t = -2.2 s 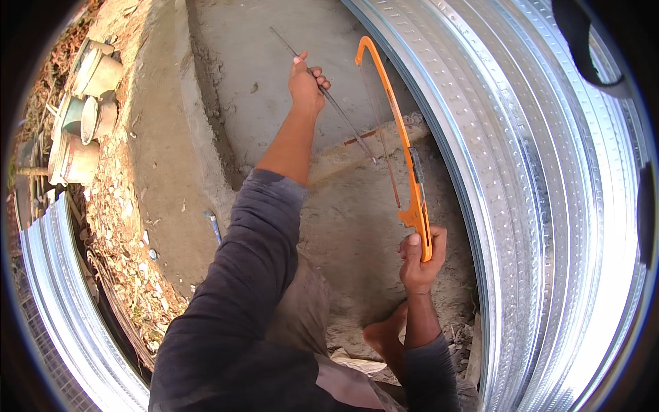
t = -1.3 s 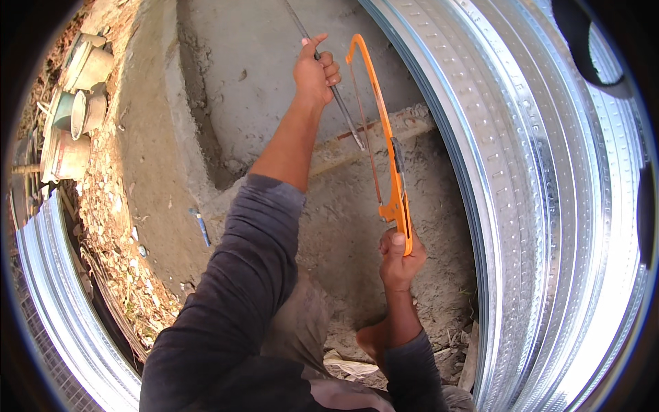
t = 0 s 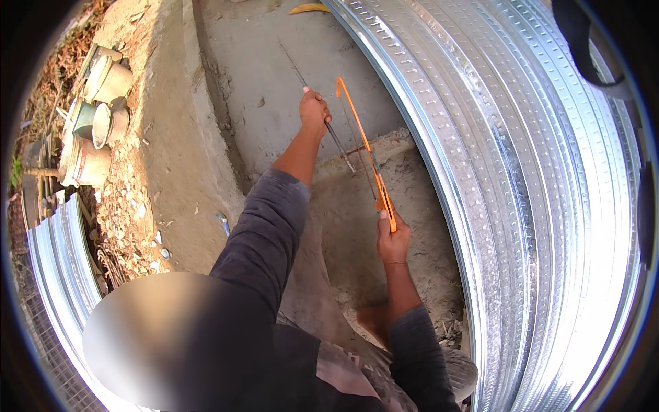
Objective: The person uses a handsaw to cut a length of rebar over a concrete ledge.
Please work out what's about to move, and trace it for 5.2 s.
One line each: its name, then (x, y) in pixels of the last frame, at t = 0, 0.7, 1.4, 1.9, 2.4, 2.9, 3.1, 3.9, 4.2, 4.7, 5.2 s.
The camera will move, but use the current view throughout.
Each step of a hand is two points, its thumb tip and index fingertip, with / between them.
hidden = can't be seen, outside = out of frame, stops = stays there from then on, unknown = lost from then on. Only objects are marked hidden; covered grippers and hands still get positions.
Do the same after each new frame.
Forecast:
orange hacksaw: (372, 154) (360, 151) (364, 176) (374, 195) (364, 154) (360, 134) (375, 191) (379, 203) (361, 148) (355, 146) (365, 151)
left hand: (305, 87)/(318, 99) (307, 84)/(319, 95) (305, 87)/(319, 101) (308, 87)/(321, 98) (307, 81)/(321, 91) (313, 81)/(324, 93) (311, 83)/(323, 94) (312, 85)/(324, 96) (310, 87)/(323, 100) (321, 90)/(330, 97) (318, 87)/(330, 93)
right hand: (382, 213)/(385, 202) (371, 214)/(376, 202) (373, 235)/(372, 236) (385, 256)/(381, 259) (377, 216)/(375, 211) (372, 195)/(369, 202) (381, 252)/(376, 253) (383, 260)/(381, 264) (375, 211)/(370, 210) (365, 218)/(367, 202) (365, 221)/(365, 217)

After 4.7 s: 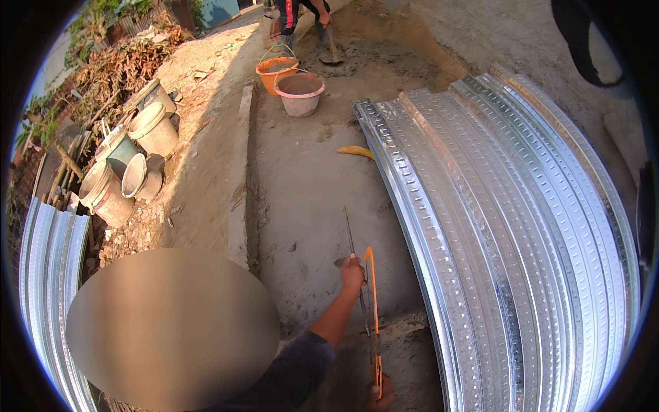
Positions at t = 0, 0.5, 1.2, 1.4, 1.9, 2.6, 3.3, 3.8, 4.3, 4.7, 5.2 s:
orange hacksaw: (376, 319) (382, 319) (380, 324) (385, 326) (401, 322) (392, 324) (383, 362) (388, 372) (391, 344) (388, 353) (391, 330)
right hand: (372, 385)/(374, 368) (369, 382)/(368, 376) (373, 388)/(370, 378) (375, 392)/(374, 381) (399, 384)/(380, 394) (392, 386)/(376, 398) outside outside (385, 406)/outside (383, 411)/outside (391, 392)/(377, 403)

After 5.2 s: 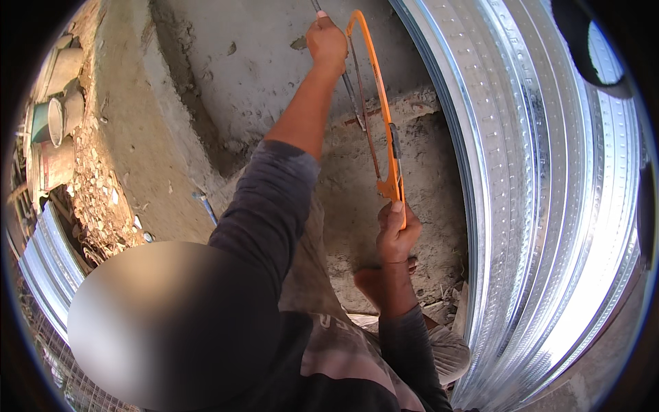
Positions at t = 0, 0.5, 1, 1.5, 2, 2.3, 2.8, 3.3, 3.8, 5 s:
orange hacksaw: (387, 117) (384, 143) (389, 173) (397, 183) (387, 150) (391, 157) (418, 167) (425, 182) (379, 204) (414, 173)
thin steel rebar rod: (336, 49) (331, 51) (330, 52) (337, 50) (326, 48) (321, 45) (334, 42) hidden hidden (283, 47)
left hand: (318, 15)/(335, 30) (312, 18)/(330, 32) (311, 16)/(330, 33) (320, 21)/(328, 28) (312, 18)/(317, 23) (307, 11)/(305, 17) (316, 8)/(334, 35) unknown
right hand: (404, 211)/(387, 227) (394, 233)/(382, 246) (394, 262)/(386, 264) (406, 271)/(396, 275) (396, 244)/(389, 246) (401, 254)/(388, 264) (426, 260)/(409, 270) (437, 242)/(438, 232) (390, 244)/(411, 216) (421, 236)/(431, 228)

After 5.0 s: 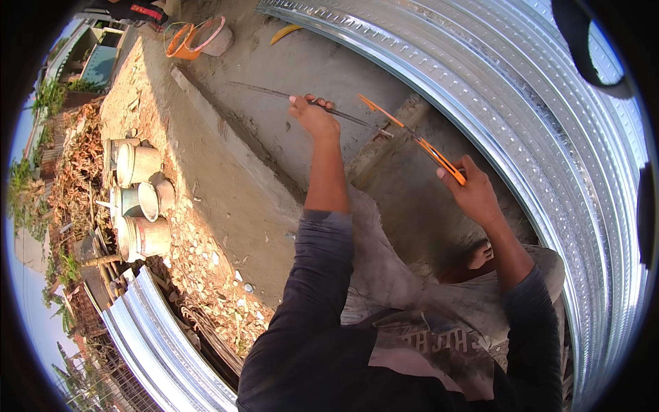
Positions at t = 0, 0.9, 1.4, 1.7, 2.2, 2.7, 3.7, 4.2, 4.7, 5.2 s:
orange hacksaw: (413, 136) (396, 126) (406, 149) (398, 137) (419, 161) (406, 137) (412, 150) (422, 166) (422, 149) (396, 127)
thin steel rebar rod: (313, 103) (342, 97) (344, 100) (348, 99) (349, 98) (346, 98) (347, 102) (344, 98) stops
left hand: (289, 99)/(305, 100) (324, 86)/(335, 81) (330, 88)/(341, 92) stops
right hand: (440, 174)/(453, 173) (427, 175)/(426, 172) (430, 199)/(432, 188) (423, 185)/(425, 176) (437, 209)/(438, 203) (433, 197)/(434, 192) (440, 206)/(441, 206) (444, 221)/(444, 208) (448, 203)/(446, 211) (432, 187)/(432, 189)

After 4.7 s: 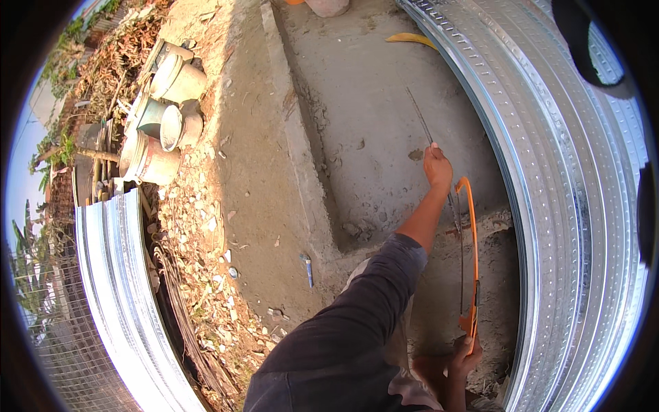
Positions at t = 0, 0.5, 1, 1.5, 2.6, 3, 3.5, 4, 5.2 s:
orange hacksaw: (476, 266) (468, 230) (469, 237) (460, 261) (471, 219) (470, 229) (468, 211) (463, 231) (469, 205)
right hand: (468, 331)/(461, 329) (464, 309)/(461, 305) (463, 317)/(462, 307) (457, 323)/(461, 307) (464, 296)/(467, 284) (463, 306)/(464, 292) (465, 291)/(466, 279) (463, 301)/(464, 290) (466, 279)/(467, 268)

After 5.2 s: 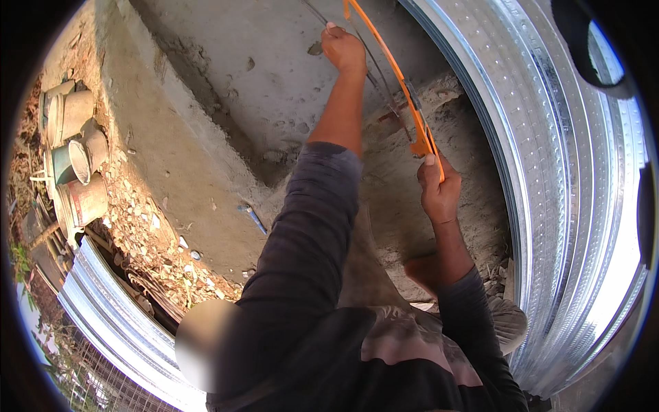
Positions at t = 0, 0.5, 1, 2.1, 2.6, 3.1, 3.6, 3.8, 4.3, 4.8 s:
orange hacksaw: (401, 80) (416, 124) (423, 160) (399, 96) (417, 128) (418, 177) (428, 162) (393, 98) (408, 123) (422, 160)
right hand: (426, 169)/(423, 155) (437, 211)/(432, 206) (446, 240)/(436, 227) (427, 186)/(425, 173) (441, 207)/(434, 209) (437, 242)/(438, 219) (442, 240)/(440, 218) (422, 180)/(423, 163) (436, 204)/(429, 202) (441, 236)/(437, 212)

